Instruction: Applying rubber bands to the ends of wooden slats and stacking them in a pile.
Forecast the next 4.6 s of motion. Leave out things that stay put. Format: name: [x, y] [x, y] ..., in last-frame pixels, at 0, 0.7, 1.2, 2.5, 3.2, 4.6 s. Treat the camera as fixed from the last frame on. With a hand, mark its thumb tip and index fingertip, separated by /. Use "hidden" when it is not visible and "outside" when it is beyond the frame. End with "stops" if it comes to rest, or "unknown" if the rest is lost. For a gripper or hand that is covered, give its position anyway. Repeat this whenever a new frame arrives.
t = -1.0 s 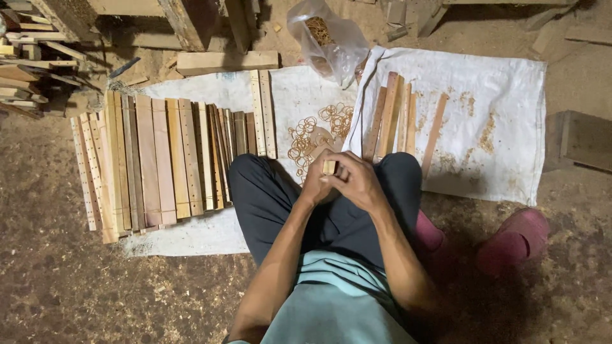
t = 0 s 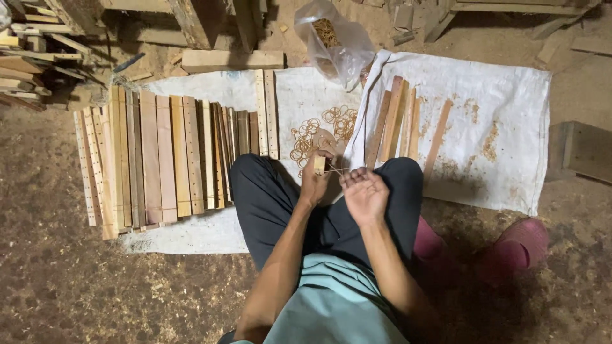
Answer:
bundle of light wooden slats: [319, 166] [324, 163] [303, 158] [323, 169] [330, 170] [330, 169]
left hand: [337, 167]/[333, 157] [338, 169]/[334, 158] [320, 152]/[319, 152] [344, 165]/[340, 158] [342, 163]/[336, 165] [339, 169]/[335, 167]
right hand: [370, 170]/[361, 167] [319, 173]/[319, 152] [332, 173]/[340, 152] [329, 180]/[328, 169] [322, 151]/[323, 145] [324, 174]/[323, 172]

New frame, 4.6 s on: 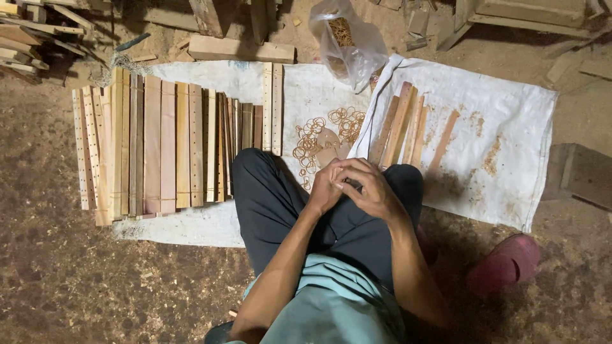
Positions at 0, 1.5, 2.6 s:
bundle of light wooden slats: [338, 176] [333, 177] [344, 159]
left hand: [348, 177]/[344, 175] [344, 185]/[340, 174] [333, 185]/[326, 177]
right hand: [337, 184]/[336, 182] [327, 187]/[333, 159] [339, 168]/[345, 162]

